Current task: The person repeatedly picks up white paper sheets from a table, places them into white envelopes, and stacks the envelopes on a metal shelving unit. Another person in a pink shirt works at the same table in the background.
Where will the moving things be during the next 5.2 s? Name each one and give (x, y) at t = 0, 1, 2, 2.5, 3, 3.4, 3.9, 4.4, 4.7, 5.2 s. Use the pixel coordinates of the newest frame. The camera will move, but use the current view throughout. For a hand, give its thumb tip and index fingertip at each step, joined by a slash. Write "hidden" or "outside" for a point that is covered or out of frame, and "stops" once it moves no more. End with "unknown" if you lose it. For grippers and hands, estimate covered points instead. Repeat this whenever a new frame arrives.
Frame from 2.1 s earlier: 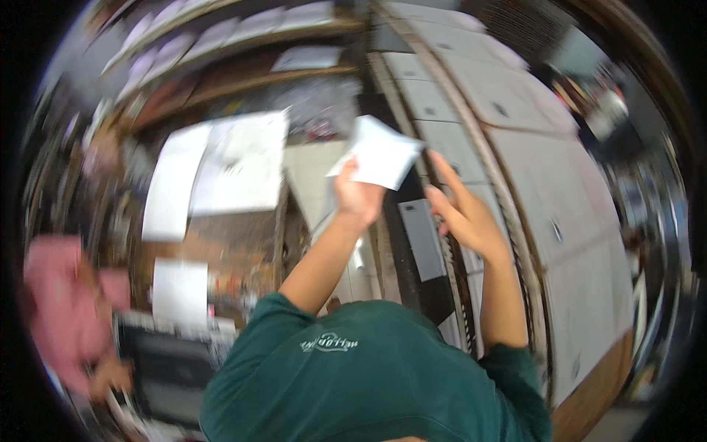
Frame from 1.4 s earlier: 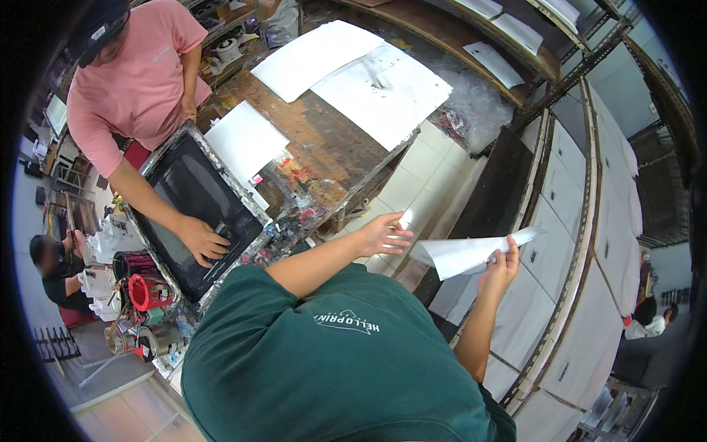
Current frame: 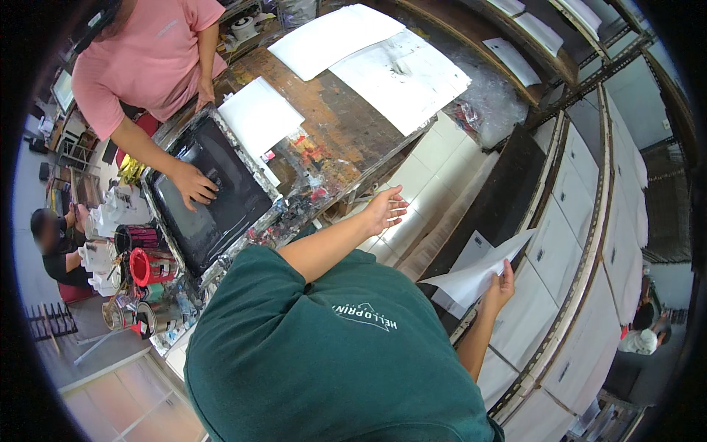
white printed envelope: (477, 276) (473, 273) (506, 280) (469, 370) (482, 370) (496, 364) stops
white printed envelope: hidden hidden (268, 113) (414, 148) (448, 185) (466, 200) (462, 248) (478, 262) (469, 276) (463, 278)
left hand: (401, 187)/(400, 199) (373, 165)/(377, 178) (288, 95)/(296, 97) (412, 138)/(413, 137) (437, 169)/(441, 170) (450, 183)/(456, 187) (445, 244)/(452, 245) (416, 220)/(408, 233) (402, 197)/(398, 209) (392, 183)/(390, 194)
right hand: (493, 277)/(503, 262) (494, 279)/(505, 264) (485, 334)/(494, 325) (471, 425)/(474, 422) (485, 422)/(488, 420) (491, 398)/(499, 402) (480, 267)/(490, 262) (477, 265)/(490, 255) (483, 276)/(495, 264) (489, 277)/(499, 267)

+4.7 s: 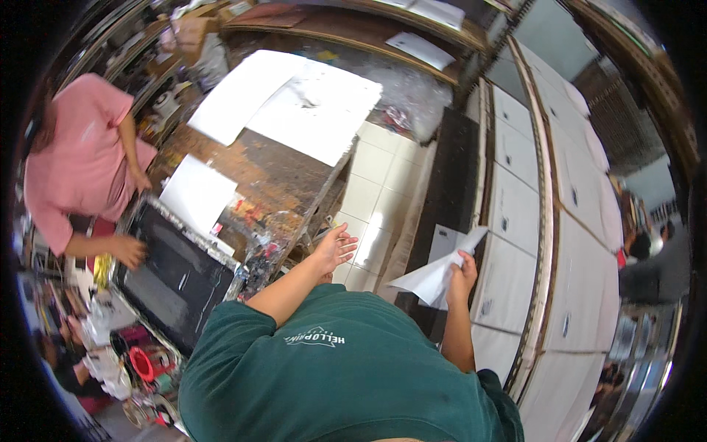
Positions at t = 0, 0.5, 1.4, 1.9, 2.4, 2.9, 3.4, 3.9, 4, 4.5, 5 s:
white printed envelope: (439, 273) (428, 279) (429, 259) (408, 243) (423, 225) (498, 265) (509, 285) (505, 276) stops
white printed envelope: hidden hidden hidden hidden (221, 169) (333, 153) (391, 171) (399, 175) (400, 175) (408, 173) (416, 161)
left hand: (345, 225)/(346, 237) (332, 216)/(336, 226) (223, 211)/(246, 193) (231, 212)/(257, 189) (226, 175)/(240, 166) (319, 161)/(313, 167) (360, 165)/(367, 169) (366, 166)/(375, 171) (367, 166)/(377, 170) (372, 165)/(380, 168) (378, 156)/(387, 161)
right hand: (452, 267)/(459, 252) (459, 265)/(465, 253) (462, 260)/(466, 244) (458, 250)/(462, 234) (457, 246)/(459, 232) (538, 313)/(537, 312) (554, 315)/(554, 318) (549, 308)/(550, 312) (549, 308)/(550, 311) (516, 309)/(526, 307) (516, 290)/(528, 292)

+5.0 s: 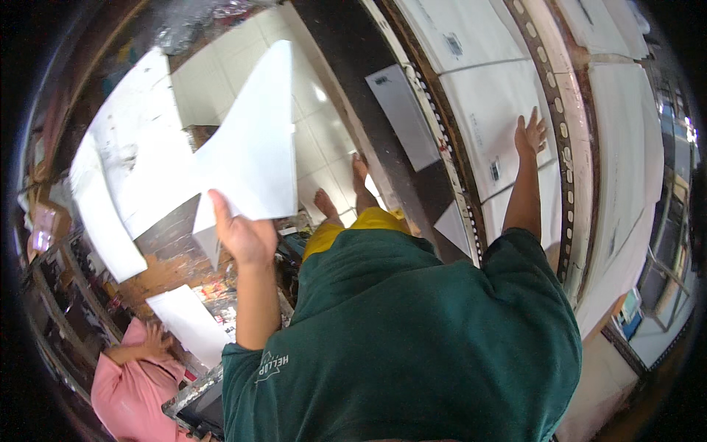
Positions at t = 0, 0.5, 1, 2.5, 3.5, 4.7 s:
white printed envelope: (249, 149) (269, 109) (333, 22) (485, 45) outside outside
white printed envelope: hidden hidden (150, 306) (167, 180) (231, 55) outside
left hand: (210, 193)/(229, 162) (229, 150)/(253, 118) (219, 172)/(234, 180) (159, 169)/(154, 174) (210, 70)/(209, 71) (201, 178)/(197, 186)
right hand: (519, 116)/(535, 109) (286, 93)/(266, 72) (414, 16)/(400, 4) (535, 38)/(537, 40) outside outside

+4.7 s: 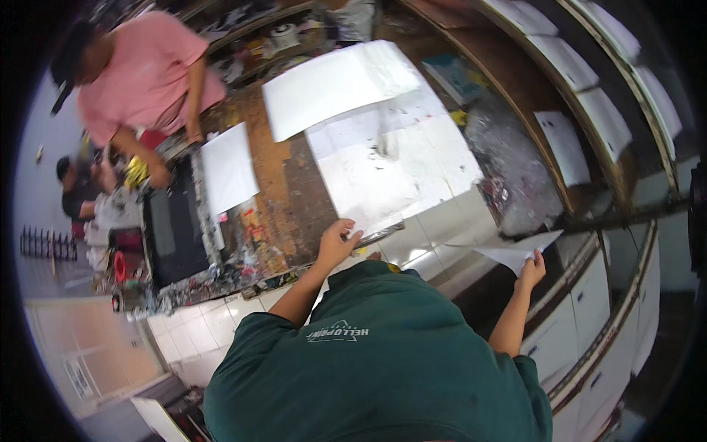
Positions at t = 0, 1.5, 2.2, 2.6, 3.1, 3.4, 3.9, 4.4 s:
white printed envelope: (514, 252) (498, 247) (494, 224) (535, 271) (537, 349) (543, 348) (554, 329) (554, 329)
white printed envelope: hidden (206, 185) (242, 167) (362, 131) (472, 135) (491, 160) (514, 166) (554, 177)
left hand: (359, 233)/(351, 224) (378, 219)/(374, 215) (263, 176)/(269, 173) (356, 131)/(346, 129) (464, 138)/(458, 136) (490, 153)/(485, 152) (507, 145)/(505, 149) (528, 150)/(528, 157)
right hand: (528, 259)/(535, 248) (509, 253)/(513, 243) (515, 240)/(517, 225) (555, 316)/(562, 303) (540, 406)/(547, 402) (544, 407)/(549, 404) (552, 363)/(558, 371) (562, 323)/(564, 333)

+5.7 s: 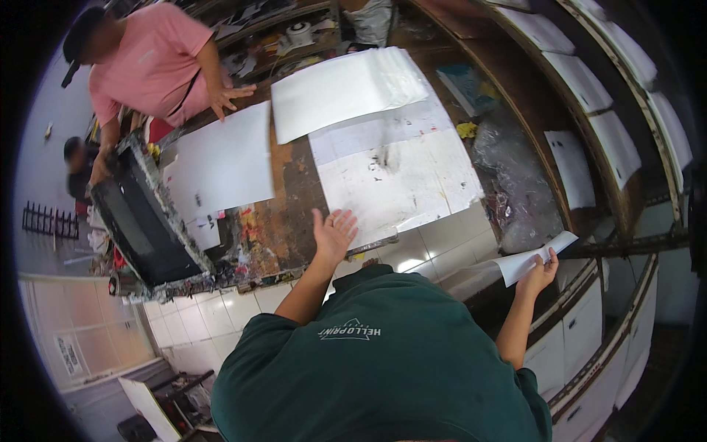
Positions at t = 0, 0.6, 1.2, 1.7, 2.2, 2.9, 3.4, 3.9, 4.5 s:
white printed envelope: (525, 262) (507, 248) (559, 331) (560, 351) (583, 316) hidden hidden hidden hidden
white printed envelope: (224, 160) (289, 160) (444, 138) (481, 139) (516, 154) (546, 180) (538, 161) (519, 132) (571, 107)
white printed envelope: hidden hidden hidden hidden hidden hidden (313, 105) (313, 105) (372, 93)
left hand: (317, 210)/(341, 211) (305, 162)/(311, 161) (446, 168)/(428, 162) (497, 159)/(486, 158) (529, 179)/(515, 170) (509, 184)/(504, 187) (391, 149)/(390, 152) (303, 202)/(309, 186) (305, 165)/(308, 169)
right hand: (537, 256)/(550, 248) (531, 256)/(536, 241) (572, 376)/(573, 376) (576, 382)/(582, 379) (600, 311)/(607, 312) (550, 179)/(554, 167) (542, 148)/(542, 136) (537, 126)/(533, 111) (588, 108)/(575, 93)

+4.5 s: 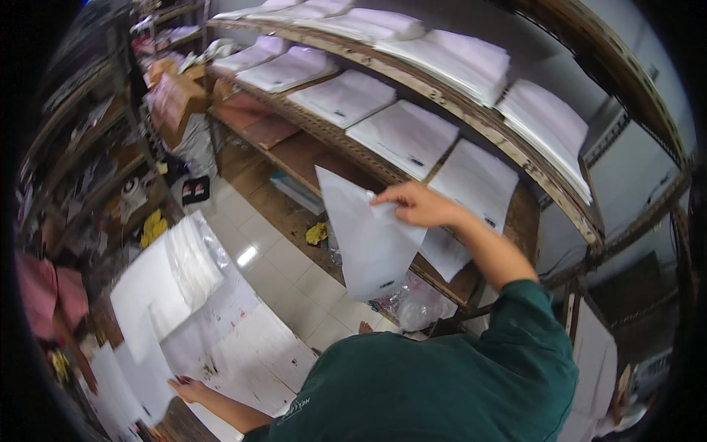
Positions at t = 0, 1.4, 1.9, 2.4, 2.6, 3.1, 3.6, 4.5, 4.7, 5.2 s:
white printed envelope: (370, 238) (526, 130) (544, 129) (544, 129) (544, 129) hidden hidden hidden hidden hidden
white printed envelope: (146, 370) (364, 254) (428, 200) (310, 213) (274, 222) (289, 216) (275, 174) (304, 206) (299, 210) (288, 215)
left hand: (167, 381)/(171, 381) (243, 294)/(241, 294) (277, 262)/(275, 261) (287, 221)/(279, 218) (295, 217)/(282, 210) (246, 304)/(248, 303) (245, 342)/(246, 345) (243, 334)/(248, 340) (242, 332)/(247, 338) (239, 330)/(247, 336)
right hand: (402, 212)/(375, 202) (572, 111)/(562, 100) (531, 78)/(519, 62) (301, 187)/(269, 170) (290, 196)/(280, 191) (315, 179)/(304, 171) (293, 192)/(278, 187) (320, 195)/(309, 184) (310, 194)/(298, 184) (310, 191)/(297, 182)

